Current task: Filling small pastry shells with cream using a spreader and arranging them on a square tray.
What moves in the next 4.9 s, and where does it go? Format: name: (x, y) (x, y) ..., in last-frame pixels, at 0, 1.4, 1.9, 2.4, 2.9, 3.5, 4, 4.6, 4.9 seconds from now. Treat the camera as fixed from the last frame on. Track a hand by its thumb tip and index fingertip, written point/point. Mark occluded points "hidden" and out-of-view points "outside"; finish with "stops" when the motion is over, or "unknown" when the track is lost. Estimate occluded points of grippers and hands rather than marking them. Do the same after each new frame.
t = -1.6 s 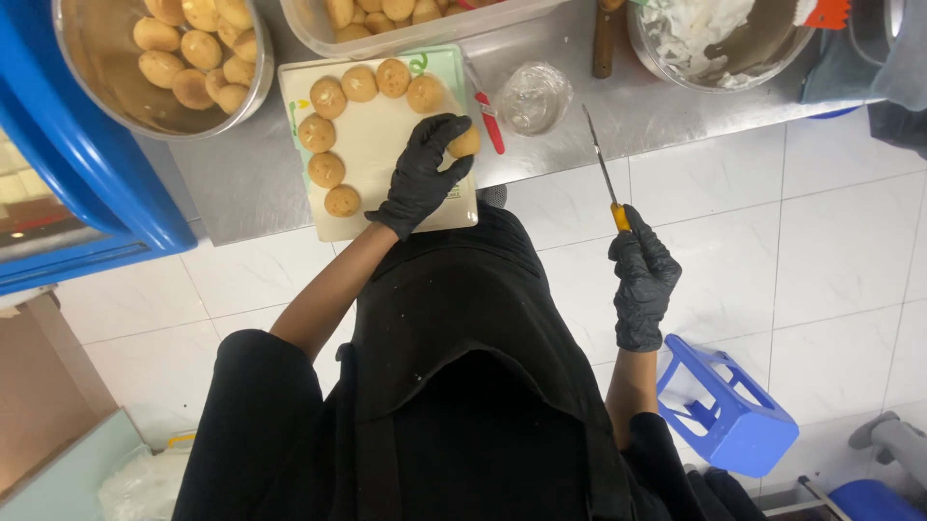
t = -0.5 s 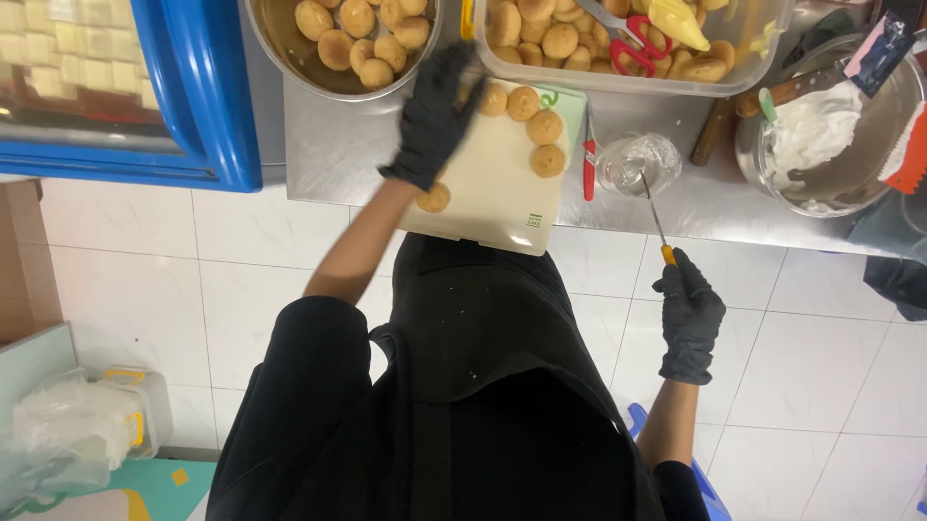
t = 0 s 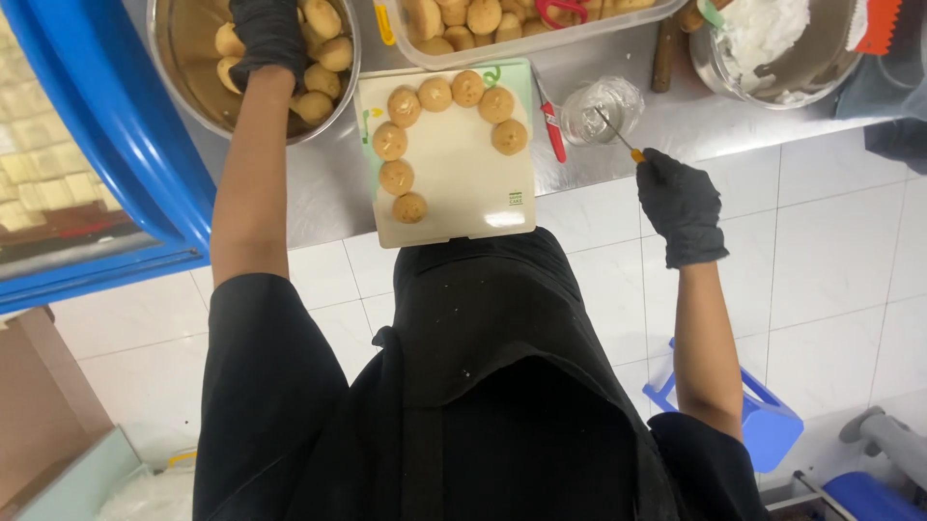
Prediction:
yellow-handled spreader knife: (629, 146) (685, 200) (687, 202) (675, 231) (693, 208) (664, 193) (660, 173) (644, 154) (658, 180)
small round pastry: hidden (645, 145) (630, 118) (632, 161) (515, 184) (521, 176) (527, 180) stops
small round pastry: hidden hidden hidden hidden hidden hidden hidden (379, 94) (541, 145)
left hand: outside (632, 155)/(641, 123) (617, 129)/(620, 99) (612, 163)/(629, 140) (515, 207)/(512, 170) (513, 194)/(514, 158) (353, 72)/(338, 62) (378, 115)/(354, 65) (520, 151)/(519, 123)
right hand: (642, 165)/(649, 153) (694, 242)/(712, 218) (726, 236)/(701, 224) (720, 253)/(700, 246) (729, 239)/(706, 234) (700, 218)/(683, 213) (687, 204)/(685, 187) (668, 159)/(658, 164) (698, 196)/(679, 194)

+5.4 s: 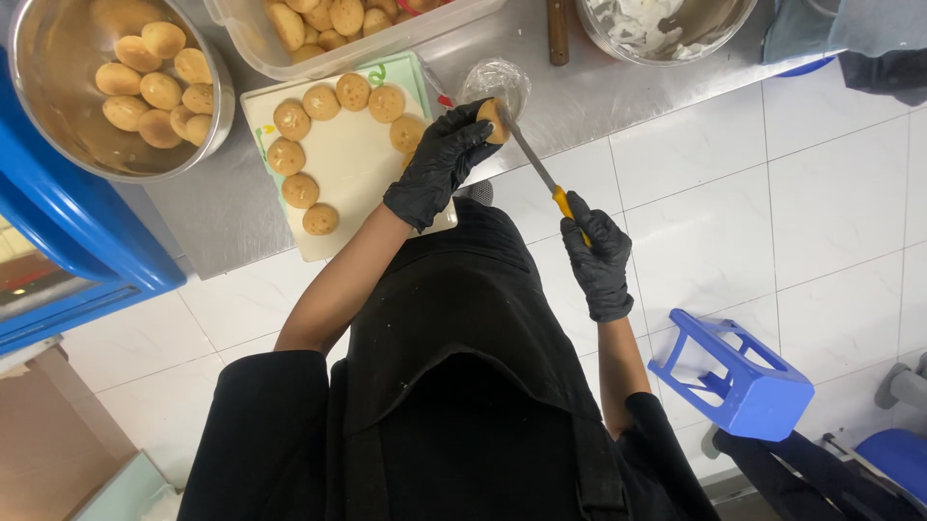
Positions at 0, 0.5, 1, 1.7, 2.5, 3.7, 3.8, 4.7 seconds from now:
yellow-handled spreader knife: (546, 177) (560, 166) (554, 171) (563, 151) (534, 150) (535, 156) (543, 160) (542, 170)
small round pastry: (492, 122) (470, 86) (492, 93) (425, 205) (401, 203) stops
small round pastry: hidden hidden hidden hidden hidden (363, 136) (419, 141) (455, 94)
left hand: (484, 126)/(492, 105) (465, 99)/(462, 70) (468, 96)/(485, 94) (426, 228)/(425, 197) (363, 189)/(353, 158) (327, 140)/(356, 126) (388, 141)/(411, 131) (451, 107)/(449, 85)
right hand: (563, 224)/(572, 195) (574, 214)/(584, 187) (574, 218)/(579, 191) (577, 193)/(580, 167) (555, 184)/(558, 161) (570, 179)/(560, 168) (576, 201)/(570, 175) (565, 213)/(568, 194)

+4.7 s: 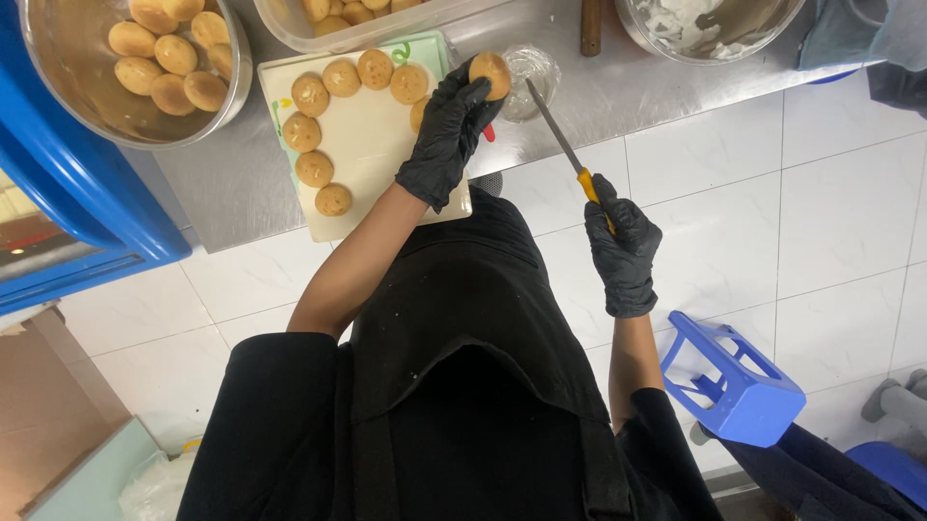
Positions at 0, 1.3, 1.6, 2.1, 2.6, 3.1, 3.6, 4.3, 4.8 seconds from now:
yellow-handled spreader knife: (574, 161) (568, 140) (570, 140) (568, 135) (541, 132) (524, 118) (564, 138) (576, 164) (585, 155)
small round pastry: (490, 75) (393, 202) (401, 195) (405, 202) (389, 198) stops
small round pastry: hidden hidden hidden hidden hidden hidden (316, 124) (512, 99) (519, 85)
left hand: (484, 89)/(484, 65) (399, 223)/(394, 187) (404, 215)/(399, 184) (404, 222)/(406, 190) (186, 33)/(188, 42) (128, 16)/outside (281, 117)/(328, 102) (487, 96)/(503, 87) (500, 88)/(508, 75)
right hand: (593, 206)/(599, 187) (582, 184)/(593, 161) (583, 184)/(593, 160) (584, 169)/(587, 148) (566, 164)/(573, 142) (544, 135)/(548, 126) (604, 149)/(589, 149) (596, 209)/(603, 179) (604, 208)/(611, 181)

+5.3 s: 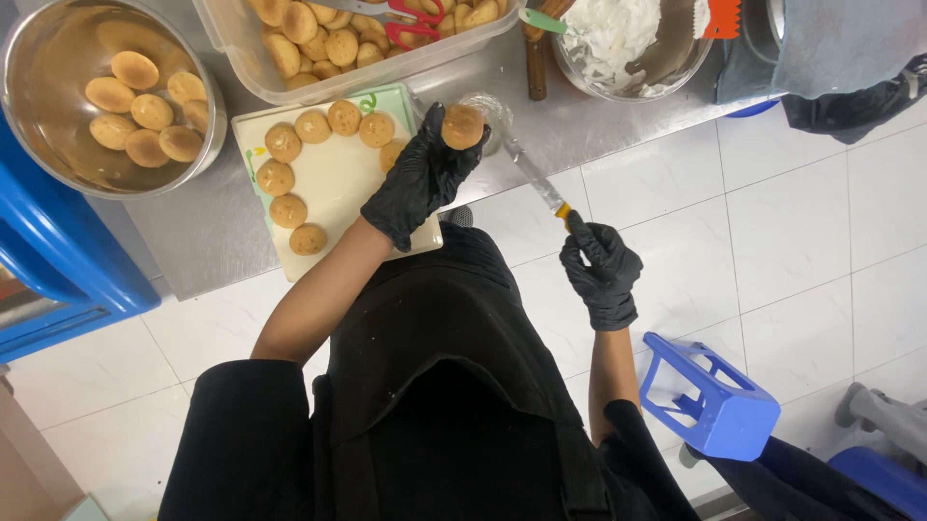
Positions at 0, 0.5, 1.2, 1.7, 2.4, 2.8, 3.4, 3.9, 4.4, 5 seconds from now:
yellow-handled spreader knife: (550, 195) (548, 178) (532, 173) (530, 174) (533, 176) (533, 177) (537, 186) (495, 156) (528, 169) (534, 187)
small round pastry: (462, 127) (336, 231) (347, 243) stops
small round pastry: hidden hidden hidden hidden hidden hidden hidden (141, 114) (372, 151) (480, 137)
left hand: (439, 111)/(466, 121) (352, 249)/(339, 211) (350, 269)/(329, 223) (319, 248)/(310, 217) (317, 243)/(294, 202) (317, 242)/(296, 202) (184, 129)/(182, 105) (172, 137)/(128, 91) (350, 136)/(374, 137) (469, 132)/(476, 117)
right hand: (575, 236)/(574, 213) (563, 220)/(573, 198) (552, 214)/(557, 191) (549, 217)/(553, 193) (548, 221)/(551, 194) (547, 222)/(552, 195) (554, 231)/(558, 205) (515, 176)/(516, 162) (566, 181)/(550, 178) (554, 233)/(558, 204)

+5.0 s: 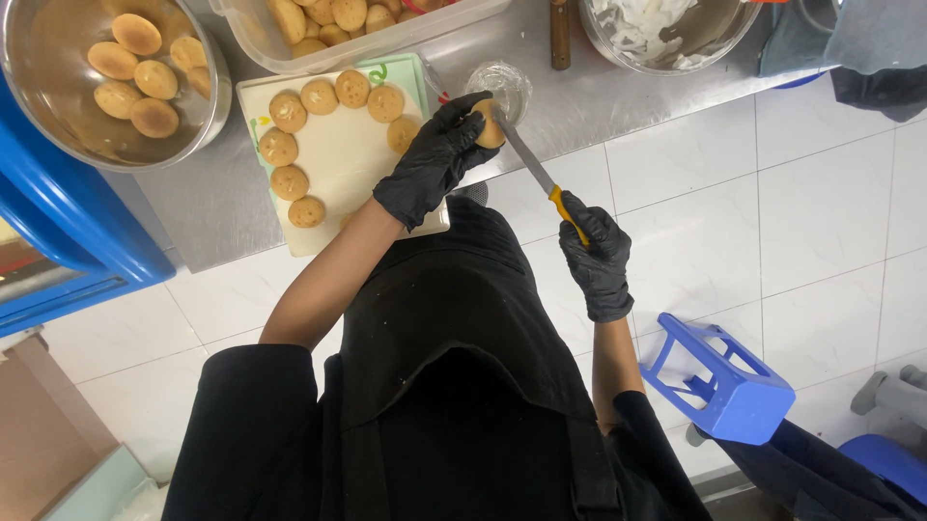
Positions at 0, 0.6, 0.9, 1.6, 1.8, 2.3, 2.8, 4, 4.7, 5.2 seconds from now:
yellow-handled spreader knife: (543, 178) (551, 175) (550, 176) (552, 156) (543, 146) (538, 161) (513, 127) (518, 141) stops
small round pastry: (352, 233) (352, 233) (352, 233) (352, 233) (352, 233) (352, 233) (352, 233) (366, 238) (372, 241) (374, 240)
small round pastry: (488, 124) (486, 95) (489, 102) (319, 232) (334, 238) hidden hidden (347, 236) (339, 236) (333, 236)
left hand: (476, 120)/(484, 103) (468, 91)/(481, 75) (465, 93)/(486, 97) (336, 250)/(323, 209) (336, 258)/(331, 222) (336, 248)/(337, 215) (336, 247)/(339, 215) (351, 244)/(341, 202) (337, 234)/(356, 214) (341, 241)/(356, 218)
right hand: (564, 225)/(568, 196) (569, 220)/(574, 194) (572, 223)/(572, 195) (571, 199)/(576, 175) (565, 191)/(568, 164) (559, 201)/(562, 174) (524, 159)/(536, 115) (362, 256)/(354, 213) (376, 254)/(362, 220) (385, 245)/(360, 222)

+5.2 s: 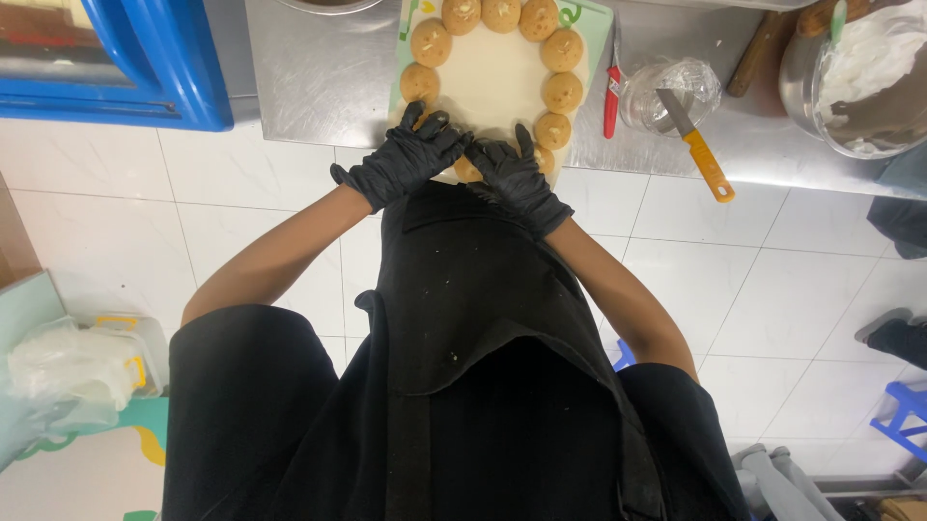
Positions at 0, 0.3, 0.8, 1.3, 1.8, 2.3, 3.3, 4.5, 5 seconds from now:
left hand: (436, 155)/(463, 139) (407, 166)/(403, 120) (448, 174)/(432, 140) (430, 153)/(419, 117) (430, 151)/(422, 116) (455, 194)/(410, 120) (491, 192)/(464, 122) (475, 179)/(435, 114) (435, 95)/(416, 36)
right hand: (475, 179)/(465, 145) (501, 188)/(502, 145) (476, 186)/(463, 141) (445, 171)/(446, 138) (447, 171)/(448, 133) (522, 184)/(537, 142) (529, 179)/(554, 156) (568, 164)/(588, 141) (610, 133)/(616, 110)

